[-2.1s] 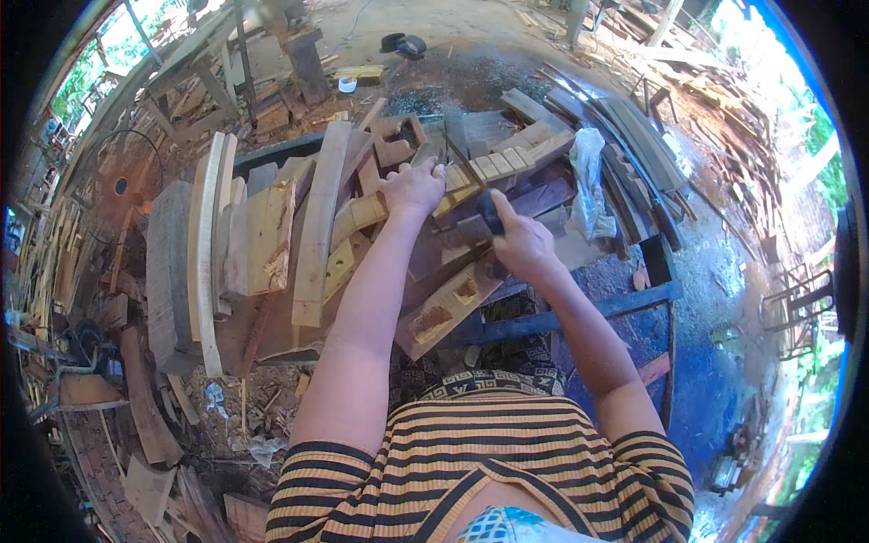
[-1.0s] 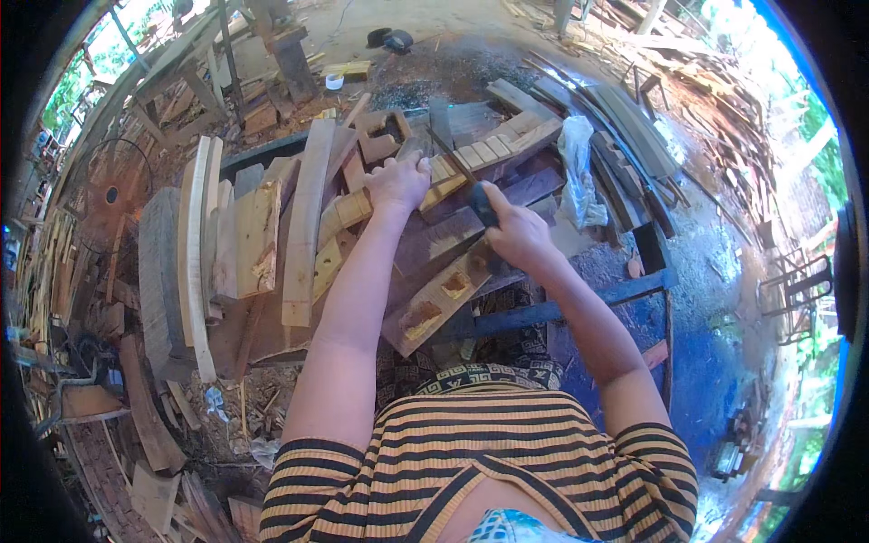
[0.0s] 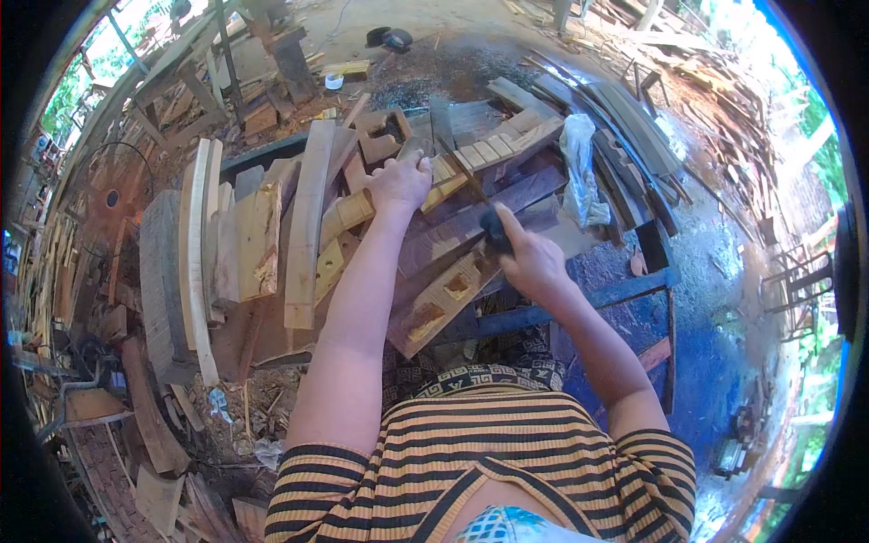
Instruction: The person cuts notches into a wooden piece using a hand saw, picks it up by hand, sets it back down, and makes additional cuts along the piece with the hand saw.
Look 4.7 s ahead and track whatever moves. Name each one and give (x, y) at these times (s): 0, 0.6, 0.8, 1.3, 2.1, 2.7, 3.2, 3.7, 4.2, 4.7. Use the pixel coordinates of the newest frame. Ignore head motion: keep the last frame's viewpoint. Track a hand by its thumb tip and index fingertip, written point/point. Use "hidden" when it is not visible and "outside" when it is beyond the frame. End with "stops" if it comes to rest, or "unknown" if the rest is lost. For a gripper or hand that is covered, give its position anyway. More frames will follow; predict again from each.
hand saw with dark handle: (479, 191) (469, 178) (496, 211) (480, 193) (493, 207) (494, 214) (509, 182) (488, 162) (517, 204) (494, 178)
right hand: (507, 257)/(505, 206) (501, 242)/(497, 194) (530, 280)/(526, 225) (511, 259)/(507, 207) (523, 274)/(521, 221) (530, 285)/(528, 231) (537, 248)/(535, 194) (516, 220)/(511, 175) (543, 270)/(543, 219) (522, 243)/(519, 193)

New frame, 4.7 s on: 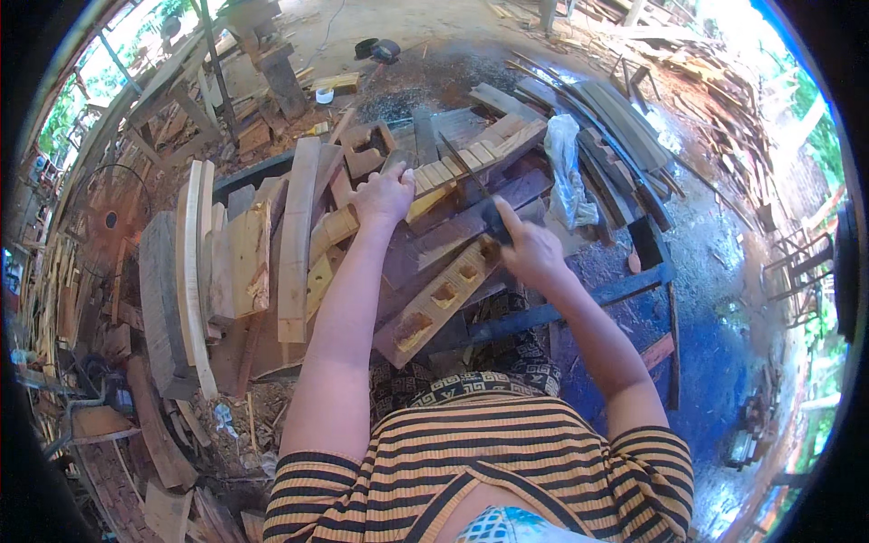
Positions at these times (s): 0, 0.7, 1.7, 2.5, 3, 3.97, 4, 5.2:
hand saw with dark handle: (478, 185) (452, 153) (452, 151) (480, 179) (491, 199) (463, 158) (459, 153) (497, 204)
right hand: (509, 248)/(504, 198) (485, 202)/(477, 163) (483, 206)/(476, 164) (515, 239)/(505, 193) (527, 264)/(521, 215) (500, 215)/(491, 173) (495, 207)/(486, 166) (527, 267)/(523, 214)

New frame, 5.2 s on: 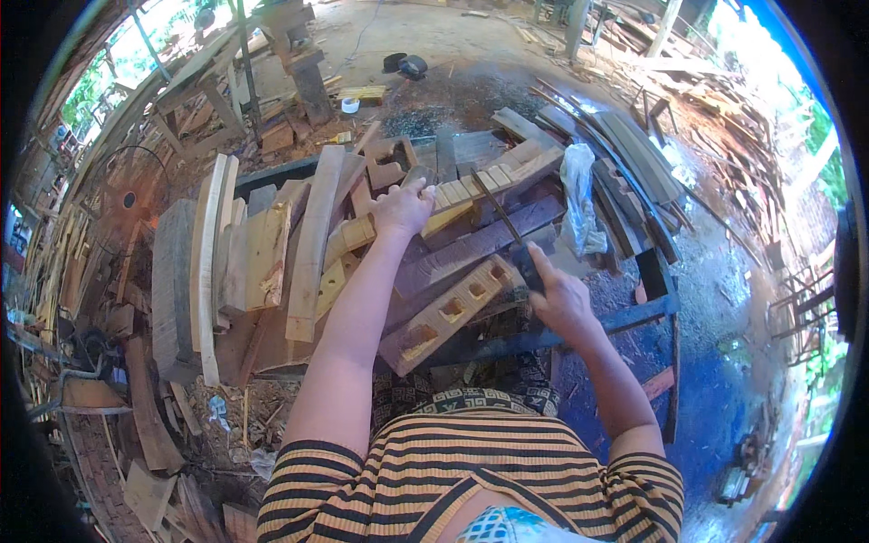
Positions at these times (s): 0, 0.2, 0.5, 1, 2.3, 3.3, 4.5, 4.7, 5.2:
hand saw with dark handle: (511, 227) (478, 179) (501, 220) (479, 176) (476, 176) (495, 217) (491, 173) (519, 217) (493, 174)
right hand: (534, 289)/(534, 238) (506, 235)/(504, 194) (526, 285)/(525, 236) (504, 234)/(501, 194) (498, 223)/(496, 191) (522, 279)/(519, 230) (518, 226)/(514, 189) (542, 277)/(539, 232) (517, 225)/(513, 186)

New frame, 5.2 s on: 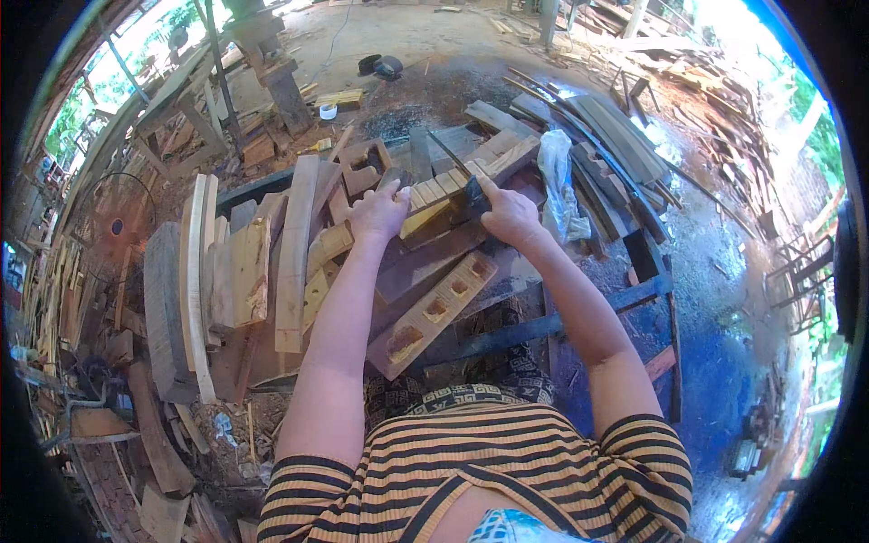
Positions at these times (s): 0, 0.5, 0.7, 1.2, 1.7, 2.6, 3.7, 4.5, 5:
hand saw with dark handle: (462, 168) (473, 187) (460, 169) (505, 220) (505, 175) (539, 267) (498, 192) (488, 191) (511, 231)
left hand: (402, 192)/(392, 185) (399, 194)/(388, 185) (401, 192)/(390, 185) (399, 191)/(388, 184) (405, 198)/(393, 188) (421, 216)/(396, 192) (424, 210)/(403, 189) (426, 222)/(401, 198) (426, 223)/(401, 199)
right hand: (491, 218)/(483, 178) (508, 246)/(500, 201) (490, 222)/(485, 183) (535, 285)/(531, 235) (522, 232)/(526, 188) (558, 327)/(562, 283) (515, 253)/(520, 209) (515, 249)/(513, 206) (531, 293)/(531, 248)

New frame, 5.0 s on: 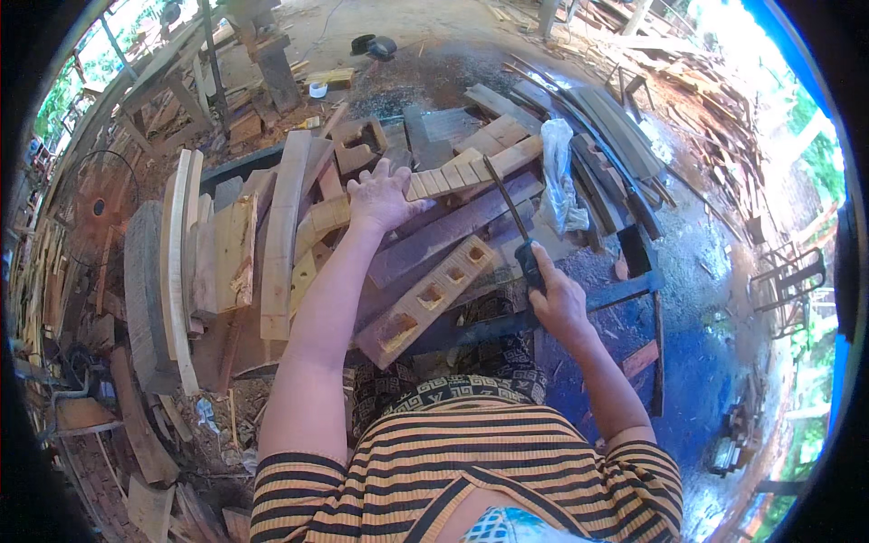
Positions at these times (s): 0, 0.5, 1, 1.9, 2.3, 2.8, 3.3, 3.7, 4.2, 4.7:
hand saw with dark handle: (516, 220) (505, 200) (492, 164) (508, 208) (489, 159) (508, 200) (512, 214) (487, 161) (494, 173) (509, 199)
right hand: (533, 284)/(535, 239) (523, 260)/(523, 216) (509, 224)/(510, 182) (523, 276)/(527, 229) (506, 215)/(506, 175) (526, 260)/(528, 214) (532, 284)/(536, 237) (509, 223)/(511, 180) (515, 228)/(516, 184) (534, 265)/(534, 217)

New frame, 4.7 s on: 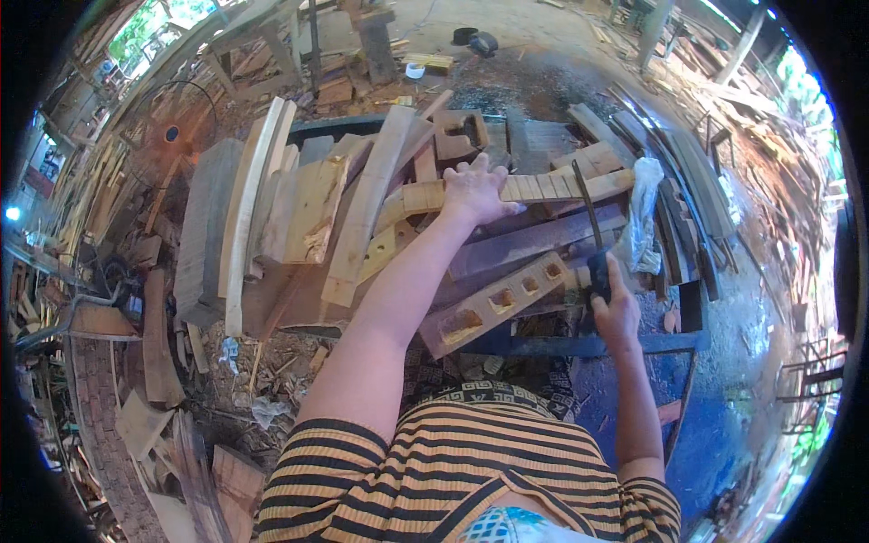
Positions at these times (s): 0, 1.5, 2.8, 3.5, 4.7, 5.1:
hand saw with dark handle: (593, 225) (581, 187) (571, 193) (569, 186) (576, 213) (574, 216)
right hand: (600, 294)/(612, 249) (589, 255)/(599, 214) (579, 255)/(588, 212) (576, 253)/(585, 211) (582, 280)/(594, 234) (580, 291)/(592, 245)

